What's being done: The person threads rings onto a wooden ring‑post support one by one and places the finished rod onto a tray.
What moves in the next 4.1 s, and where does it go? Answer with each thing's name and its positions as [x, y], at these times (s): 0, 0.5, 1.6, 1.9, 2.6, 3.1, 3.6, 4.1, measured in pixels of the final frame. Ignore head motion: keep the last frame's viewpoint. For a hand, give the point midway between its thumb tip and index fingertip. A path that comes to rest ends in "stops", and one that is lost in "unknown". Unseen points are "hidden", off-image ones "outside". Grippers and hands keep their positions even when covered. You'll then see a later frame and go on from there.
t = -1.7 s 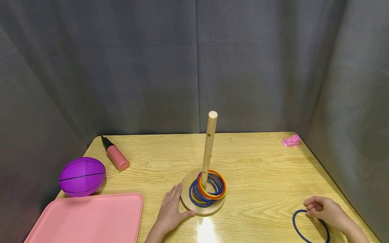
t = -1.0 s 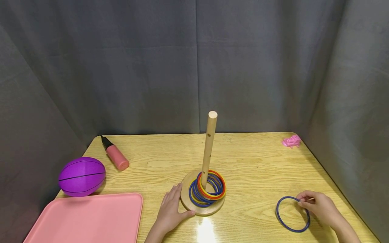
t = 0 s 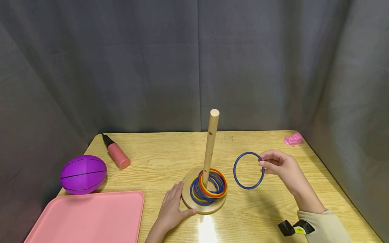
blue plastic ring: [249, 170] [236, 150] [213, 131] [213, 145] [213, 162] [212, 169] [213, 178] [213, 180]
right hand: [256, 158] [246, 140] [228, 130] [226, 141] [224, 157] [222, 163] [222, 169] [224, 168]

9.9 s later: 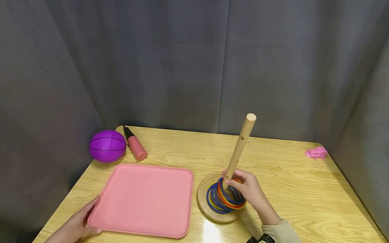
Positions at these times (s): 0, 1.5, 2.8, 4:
blue plastic ring: [232, 191] [242, 189] [240, 188] [237, 186]
wooden ring post with stacked colored rings: [226, 186] [234, 182] [234, 181] [231, 180]
pink plastic tray: [146, 199] [184, 193] [222, 194] [225, 192]
left hand: [108, 207] [148, 196] [184, 195] [191, 198]
right hand: [222, 173] [230, 169] stops

